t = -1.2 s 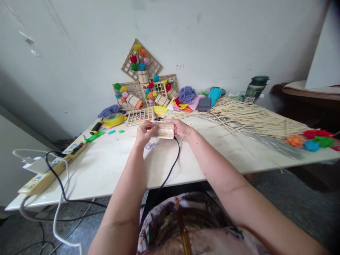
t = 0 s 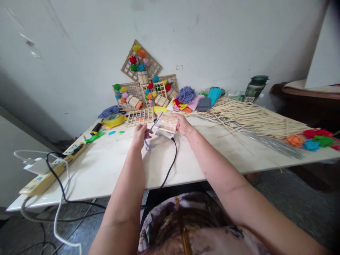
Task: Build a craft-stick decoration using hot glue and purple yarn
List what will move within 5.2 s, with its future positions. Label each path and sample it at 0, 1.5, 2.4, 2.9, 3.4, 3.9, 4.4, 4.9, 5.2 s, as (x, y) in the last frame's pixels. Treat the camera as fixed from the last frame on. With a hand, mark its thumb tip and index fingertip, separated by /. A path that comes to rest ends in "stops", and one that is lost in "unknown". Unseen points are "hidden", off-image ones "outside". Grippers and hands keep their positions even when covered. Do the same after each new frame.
curved wooden craft-stick piece: (168, 123) (173, 117) (168, 121) (168, 121) (167, 123) (164, 135) stops
purple yarn strand: (149, 133) (152, 124) (160, 132) (159, 132) (157, 128) (157, 136) stops
left hand: (148, 124)/(146, 127) (147, 124)/(146, 120) unknown
right hand: (171, 115)/(165, 116) (177, 109)/(172, 111) (172, 114)/(167, 115) (173, 113)/(166, 114) (172, 113)/(163, 115) (165, 123)/(159, 127) (162, 126)/(157, 130) stops

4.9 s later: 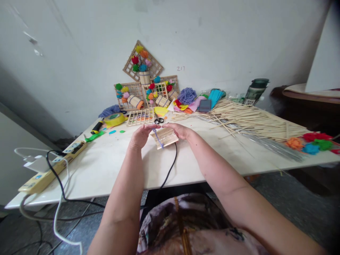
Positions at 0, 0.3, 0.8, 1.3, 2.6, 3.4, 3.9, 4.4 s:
curved wooden craft-stick piece: (165, 137) (165, 136) (164, 134) (166, 123) (172, 117) (166, 125) (164, 131) (163, 135)
purple yarn strand: (158, 138) (158, 138) (157, 134) (161, 123) (171, 116) (162, 125) (158, 131) (156, 133)
left hand: (144, 121)/(155, 126) (146, 123)/(156, 126) (145, 124)/(152, 117) (137, 120)/(146, 116) (142, 121)/(150, 118) (148, 125)/(151, 118) (149, 127)/(153, 120) (152, 128)/(154, 126)
right hand: (162, 125)/(160, 130) (162, 124)/(160, 129) (163, 122)/(160, 126) (172, 114)/(163, 119) (178, 111)/(169, 116) (172, 114)/(163, 121) (166, 120)/(160, 126) (163, 123)/(160, 129)

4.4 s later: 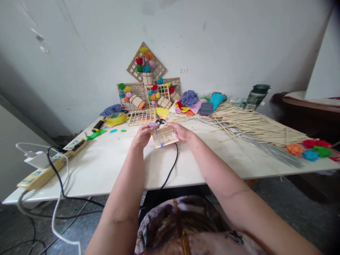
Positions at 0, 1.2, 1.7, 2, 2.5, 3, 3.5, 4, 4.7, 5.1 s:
curved wooden craft-stick piece: (165, 136) (170, 121) (170, 123) (170, 124) (170, 125) (167, 128) (166, 128) (165, 128) stops
left hand: (154, 128)/(156, 126) (146, 121)/(148, 122) (153, 123)/(161, 130) (158, 128)/(160, 132) (154, 125)/(158, 128) (155, 127)/(158, 124) (156, 126)/(156, 124) (152, 126)/(152, 121) (155, 127)/(157, 122) (157, 127)/(157, 124)
right hand: (165, 124)/(162, 130) (177, 111)/(170, 114) (175, 113)/(170, 115) (174, 114)/(174, 119) (174, 115)/(174, 119) (169, 119)/(168, 119) (165, 124)/(165, 118) (168, 119)/(167, 117) (167, 119)/(165, 122) (166, 119)/(164, 123)

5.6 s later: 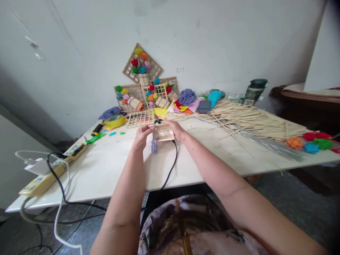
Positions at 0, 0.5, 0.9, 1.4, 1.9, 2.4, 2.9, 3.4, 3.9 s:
curved wooden craft-stick piece: (163, 132) (163, 130) (163, 130) (163, 129) (155, 122) (161, 128) stops
purple yarn strand: (154, 140) (153, 140) (154, 139) (153, 138) (148, 136) (151, 137) (154, 138) stops
left hand: (155, 129)/(155, 126) (148, 126)/(152, 125) (153, 128)/(153, 127) (155, 127)/(153, 127) (146, 123)/(145, 124) (153, 126)/(151, 126) (155, 127)/(154, 125) stops
right hand: (163, 121)/(163, 125) (164, 119)/(162, 124) (165, 117)/(161, 124) (171, 113)/(160, 124) unknown

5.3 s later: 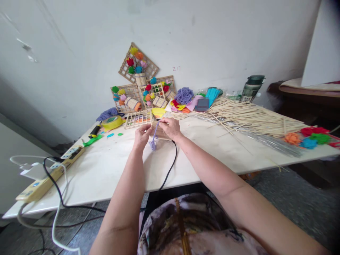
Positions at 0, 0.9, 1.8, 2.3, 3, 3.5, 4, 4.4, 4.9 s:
curved wooden craft-stick piece: (159, 130) (159, 131) (157, 129) (155, 127) (136, 118) (133, 117) (135, 116) (136, 116) (129, 111)
purple yarn strand: (154, 138) (154, 138) (153, 138) (151, 137) (134, 136) (133, 136) (133, 136) (133, 136) (130, 135)
white hot glue gun: (164, 135) (164, 135) (164, 135) (164, 135) (164, 135) (162, 134) (160, 135) (161, 135) (154, 133)
left hand: (153, 128)/(153, 126) (153, 128)/(153, 127) (152, 127)/(152, 127) (150, 126)/(150, 126) (132, 124)/(130, 125) (131, 126)/(130, 126) (132, 124)/(130, 126) (132, 123)/(131, 127) (126, 121)/(125, 125)
right hand: (160, 123)/(158, 123) (161, 123)/(158, 120) (161, 127)/(156, 124) (162, 127)/(160, 127) (164, 127)/(167, 129) (164, 140)/(167, 135) (160, 133)/(165, 133) (160, 130)/(163, 128) (159, 138)/(162, 135)

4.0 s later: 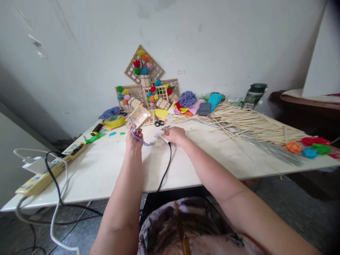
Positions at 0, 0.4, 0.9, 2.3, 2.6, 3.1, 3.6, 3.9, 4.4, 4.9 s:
curved wooden craft-stick piece: (139, 116) (140, 117) (134, 110) (147, 119) (162, 126) (180, 136) (179, 138) stops
purple yarn strand: (135, 135) (136, 136) (134, 134) (138, 135) (147, 136) (163, 142) (164, 141) stops
white hot glue gun: (162, 137) (163, 137) (157, 134) (150, 135) stops
black-handled scissors: (158, 122) (158, 122) (158, 122) (161, 119) (174, 119) (189, 125) (184, 126) (182, 126) (182, 124) (192, 128)
left hand: (135, 124)/(134, 126) (135, 123)/(134, 127) (130, 121)/(129, 124) (140, 121)/(137, 120) (153, 124)/(153, 123) (174, 130)/(173, 128) (171, 125)/(170, 128) (178, 131)/(172, 133) (175, 131)/(173, 131) (174, 132)/(173, 134)
right hand: (162, 134)/(167, 135) (162, 132)/(165, 130) (161, 139)/(163, 137) (161, 127)/(160, 124) (171, 120)/(171, 120) (183, 128)/(184, 124) (184, 133)/(181, 127) (182, 133)/(181, 128) (180, 130)/(181, 126) (186, 124)/(190, 132)

